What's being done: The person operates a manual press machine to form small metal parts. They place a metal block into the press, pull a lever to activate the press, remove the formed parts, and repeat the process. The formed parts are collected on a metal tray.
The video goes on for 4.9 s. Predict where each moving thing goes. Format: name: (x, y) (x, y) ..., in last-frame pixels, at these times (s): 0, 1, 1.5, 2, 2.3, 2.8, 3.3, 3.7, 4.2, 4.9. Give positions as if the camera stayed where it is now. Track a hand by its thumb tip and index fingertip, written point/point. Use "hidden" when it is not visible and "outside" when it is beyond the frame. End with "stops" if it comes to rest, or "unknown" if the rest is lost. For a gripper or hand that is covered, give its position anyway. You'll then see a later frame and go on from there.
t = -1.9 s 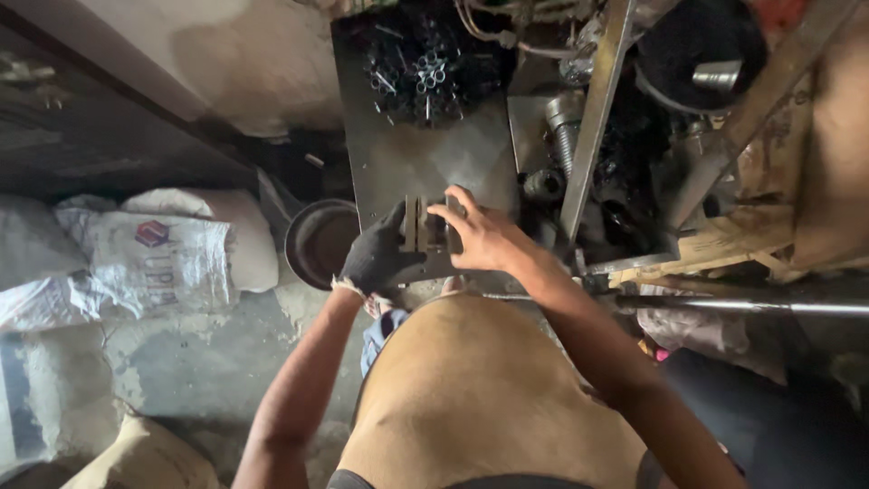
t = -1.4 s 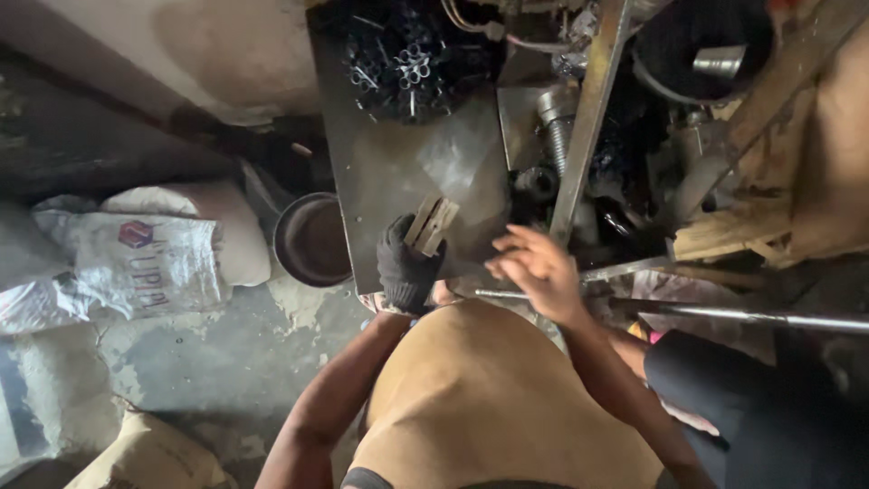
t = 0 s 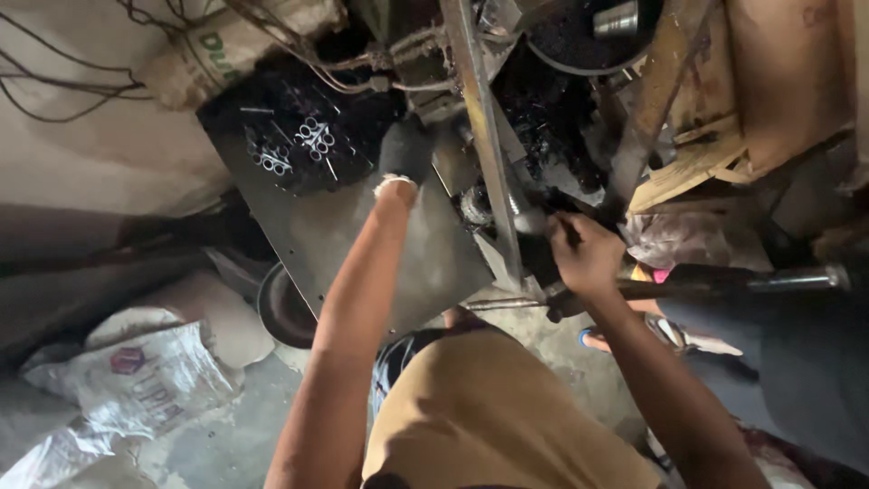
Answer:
metal mold half with guide pins: (432, 98) (467, 84) stops
long steel vise handle bar: (659, 289) (650, 280) (610, 264) (644, 252) (639, 273) (591, 272) (579, 269) (540, 277) (539, 270) (546, 278)
small switch lever with black knob: hidden hidden hidden hidden hidden hidden hidden (677, 115) (644, 100) (634, 80)
left hand: (435, 125)/(422, 124) (391, 294)/(386, 275) (387, 325)/(381, 308) (458, 322)/(457, 304) (493, 334)/(491, 307) (455, 350)/(442, 347) (466, 343)/(449, 345) (499, 315)/(490, 314) (490, 319)/(487, 316) (511, 319)/(495, 325)
right hand: (556, 220)/(560, 213) (667, 304)/(674, 285) (501, 319)/(488, 307) (801, 233)/(797, 228) (799, 201)/(808, 195) (748, 177)/(732, 181) (731, 160)/(702, 164) (699, 174)/(682, 173) (661, 115)/(654, 102) (649, 81)/(642, 75)

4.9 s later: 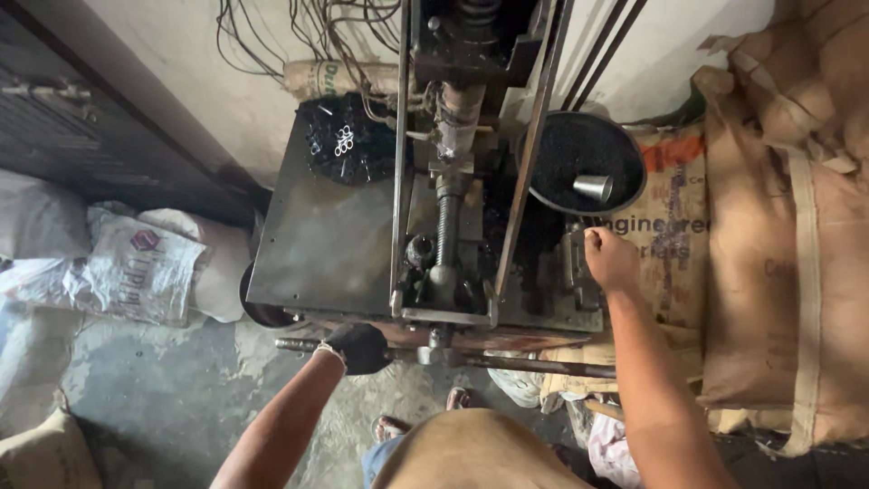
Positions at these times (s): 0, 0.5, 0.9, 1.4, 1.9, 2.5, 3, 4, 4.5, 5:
long steel vise handle bar: (445, 357) (448, 355) (449, 354) (449, 354) (448, 353) (446, 356) (450, 367) (442, 347) (469, 337) (475, 342)
small switch lever with black knob: (593, 239) (598, 238) (598, 236) (597, 236) (599, 234) (601, 238) (622, 244) (612, 301) (613, 292) (620, 293)
left hand: (386, 357)/(372, 357) (390, 355)/(375, 355) (393, 351)/(379, 353) (395, 353)/(378, 352) (394, 353)/(376, 351) (396, 354)/(376, 353) (388, 364)/(376, 361) (388, 348)/(381, 340) (365, 334)/(355, 329) (364, 333)/(357, 331)
right hand: (589, 232)/(589, 228) (593, 229)/(596, 228) (592, 229)/(595, 231) (593, 228)/(595, 226) (594, 228)/(596, 226) (595, 230)/(601, 236) (627, 241)/(619, 237) (612, 291)/(612, 277) (619, 296)/(611, 283) (628, 296)/(616, 287)

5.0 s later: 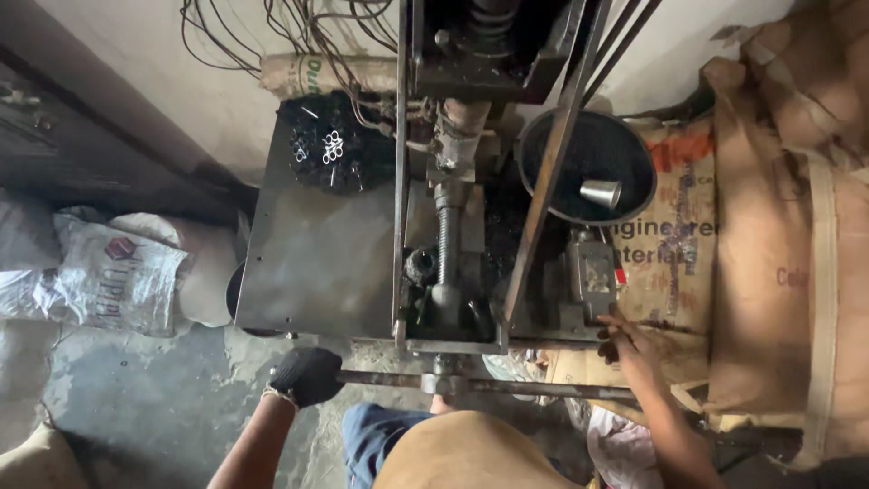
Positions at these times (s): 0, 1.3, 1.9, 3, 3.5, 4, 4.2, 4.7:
long steel vise handle bar: (455, 384) (460, 392) (449, 390) (446, 378) (449, 378) (450, 383) (455, 382) (460, 356)
small steel cup: (600, 193) (592, 175) (579, 180) hidden hidden (693, 1) (639, 189) (616, 205)
small switch lever with black knob: (604, 333) hidden hidden (626, 329) (626, 329) (626, 329) (626, 329) (629, 255)
left hand: (337, 380)/(329, 377) (338, 376)/(327, 375) (338, 376)/(325, 376) (341, 375)/(337, 367) (343, 375)/(338, 365) (342, 376)/(337, 369) (343, 374)/(338, 369) (354, 345)/(347, 341)
right hand: (613, 332)/(601, 321) (600, 170)/(607, 175) (589, 178)/(585, 187) unknown

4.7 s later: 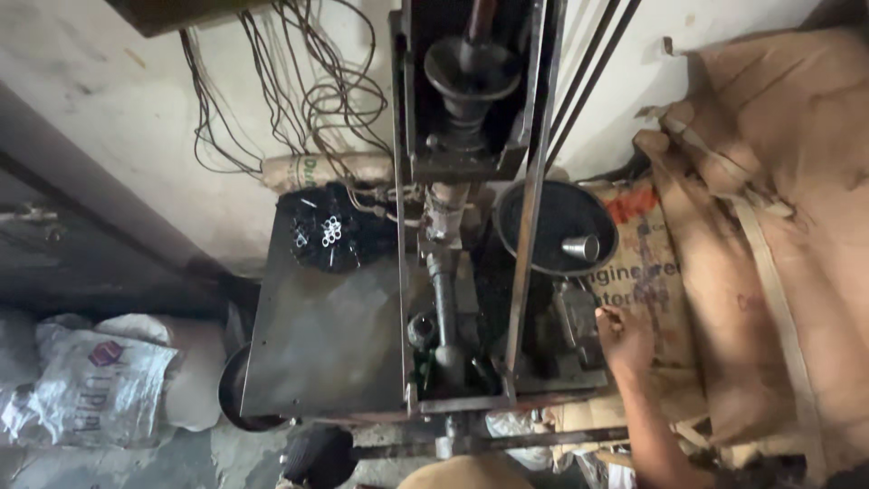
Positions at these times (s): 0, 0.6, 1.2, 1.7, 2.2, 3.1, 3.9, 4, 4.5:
long steel vise handle bar: (462, 446) (456, 469) (471, 487) (471, 470) (477, 471) outside outside outside (502, 488)
small switch lever with black knob: (607, 318) (604, 328) (613, 331) (608, 330) (632, 396) hidden hidden hidden hidden
left hand: (347, 448)/(339, 443) (350, 473)/(338, 471) outside/(334, 488) outside/(340, 485) outside outside outside stops
right hand: (600, 313)/(605, 307) (601, 317)/(601, 316) (614, 318)/(617, 319) (608, 316)/(614, 318) (623, 378)/(627, 377) (494, 275)/(493, 267) (616, 242)/(619, 235) (670, 282)/(667, 272) (695, 448)/(695, 442)

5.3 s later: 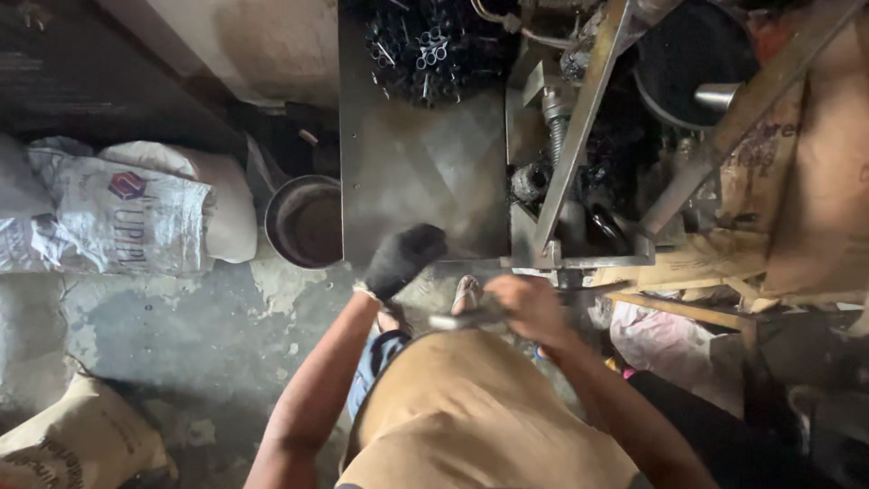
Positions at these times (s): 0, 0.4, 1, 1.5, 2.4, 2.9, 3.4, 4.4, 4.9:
metal mold half with guide pins: hidden hidden hidden hidden (543, 99) (433, 179) (432, 196) (432, 196) (437, 189)
metal mold half with round cores: hidden hidden hidden hidden (548, 111) (441, 189) (439, 205) (439, 205) (445, 197)
long steel vise handle bar: (496, 315) (540, 305) (659, 312) stops
left hand: (442, 252)/(442, 242) (428, 253)/(430, 243) (426, 252)/(430, 244) (560, 119)/(540, 85) (538, 100)/(517, 79) (432, 186)/(410, 145) (341, 253)/(315, 211) (372, 222)/(360, 190) (416, 209)/(423, 171)
right hand: (487, 302)/(491, 291) (599, 272)/(587, 271) (854, 293)/(835, 285) (635, 73)/(633, 84) (629, 213)/(623, 204) (527, 106)/(523, 103) (575, 81)/(568, 82) (710, 125)/(701, 129) unknown

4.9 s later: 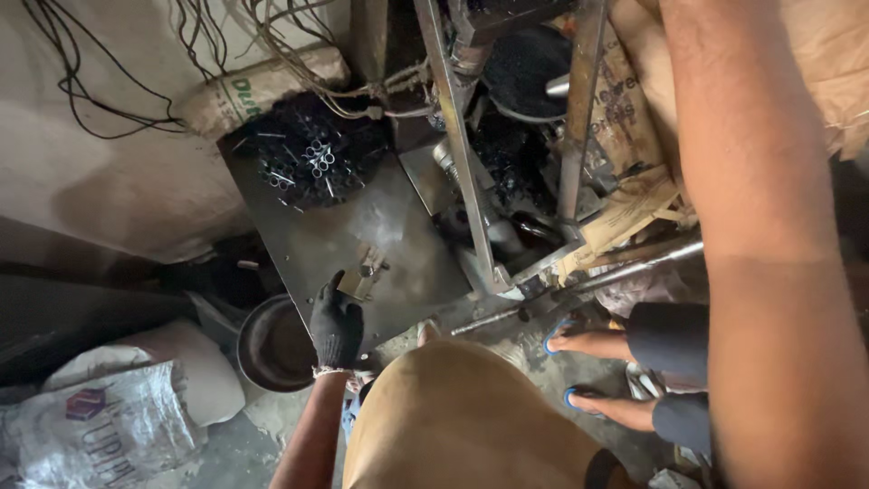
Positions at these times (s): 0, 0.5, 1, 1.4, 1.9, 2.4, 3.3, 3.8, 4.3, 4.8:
metal mold half with guide pins: (364, 273) (363, 269) (365, 268) (394, 273) (398, 278) (360, 300) (329, 304) (336, 301) (337, 313) (340, 311)
black molded ring cluster: hidden hidden hidden hidden hidden (380, 273) (362, 268) (377, 261) (351, 144) hidden
left hand: (350, 306)/(341, 271) (376, 299)/(342, 274) (389, 284)/(344, 249) (417, 291)/(378, 229) (414, 293)/(402, 235) (374, 312)/(350, 264) (351, 326)/(295, 274) (357, 327)/(300, 280) (363, 333)/(302, 287) (361, 334)/(297, 287)

